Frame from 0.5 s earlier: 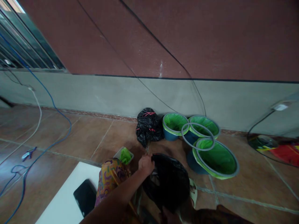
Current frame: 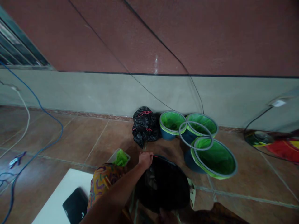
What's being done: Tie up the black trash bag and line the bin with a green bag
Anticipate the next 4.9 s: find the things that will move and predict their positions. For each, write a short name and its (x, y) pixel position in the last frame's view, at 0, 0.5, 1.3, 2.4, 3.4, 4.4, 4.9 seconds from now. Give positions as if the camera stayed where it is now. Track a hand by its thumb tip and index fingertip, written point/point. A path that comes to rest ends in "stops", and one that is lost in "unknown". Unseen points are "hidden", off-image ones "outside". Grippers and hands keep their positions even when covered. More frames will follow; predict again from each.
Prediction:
black trash bag with red drawstring: (163, 183) (161, 183) (160, 182) (159, 190) (157, 187) stops
left hand: (152, 156)/(153, 158) (151, 158)/(151, 160) (158, 160)/(159, 164) (162, 173)/(163, 178) (157, 172)/(164, 167) (161, 172)/(161, 178) (166, 181)/(167, 186)

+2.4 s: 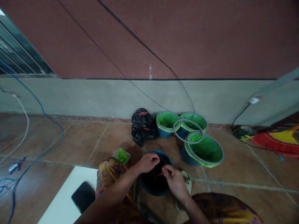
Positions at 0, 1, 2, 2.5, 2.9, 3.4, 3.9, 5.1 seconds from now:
left hand: (158, 160)/(159, 165) (155, 162)/(161, 158) (159, 163)/(159, 169) (163, 170)/(164, 175) (163, 163)/(159, 171) (165, 159)/(164, 167) (163, 160)/(162, 163) (160, 163)/(161, 168)
right hand: (163, 168)/(161, 174) (162, 159)/(159, 165) (161, 150)/(159, 154) (157, 146)/(157, 145) (163, 165)/(161, 167) (168, 162)/(167, 167) (172, 167)/(171, 175) (160, 163)/(159, 164)

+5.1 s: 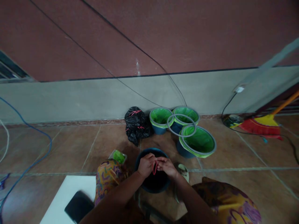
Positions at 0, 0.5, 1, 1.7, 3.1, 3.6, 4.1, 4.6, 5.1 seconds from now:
left hand: (156, 161)/(158, 166) (157, 161)/(159, 164) (151, 159)/(152, 163) unknown
right hand: (155, 161)/(156, 162) (162, 159)/(163, 165) (163, 162)/(164, 172) (163, 162)/(165, 172) (156, 157)/(159, 166) (158, 158)/(157, 157) (160, 163)/(158, 165) (162, 169)/(161, 174) (155, 161)/(154, 162)

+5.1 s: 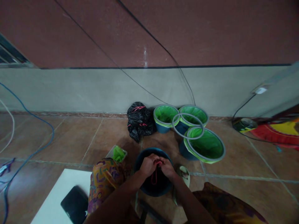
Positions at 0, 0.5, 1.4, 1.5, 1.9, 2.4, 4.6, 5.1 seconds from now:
black trash bag with red drawstring: (154, 177) (155, 177) (154, 174) (153, 173) (153, 174) (154, 180) (142, 141) (142, 137)
left hand: (158, 161)/(160, 163) (155, 161)/(156, 166) (154, 173)/(155, 164) (154, 176)/(155, 172) (151, 171)/(153, 175) (152, 169)/(157, 171) (139, 144)/(139, 142) unknown
right hand: (157, 162)/(155, 164) (160, 162)/(155, 164) (160, 175)/(157, 162) (159, 175)/(155, 167) (158, 172)/(154, 170) (161, 169)/(155, 170) (145, 137)/(144, 137) (146, 133)/(147, 130)

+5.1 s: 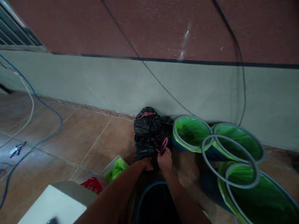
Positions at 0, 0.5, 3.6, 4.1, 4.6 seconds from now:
black trash bag with red drawstring: (153, 156) (150, 153) (160, 173) stops
green plastic bag: (117, 169) (117, 169) outside outside outside
right hand: (160, 153)/(162, 147) (152, 152)/(152, 147) outside outside outside

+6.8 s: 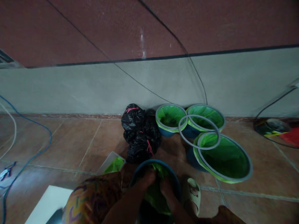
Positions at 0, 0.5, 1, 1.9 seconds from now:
green plastic bag: (157, 188) (156, 190) (156, 192) (155, 195)
right hand: (156, 183)/(155, 175) (171, 181)/(168, 180) unknown

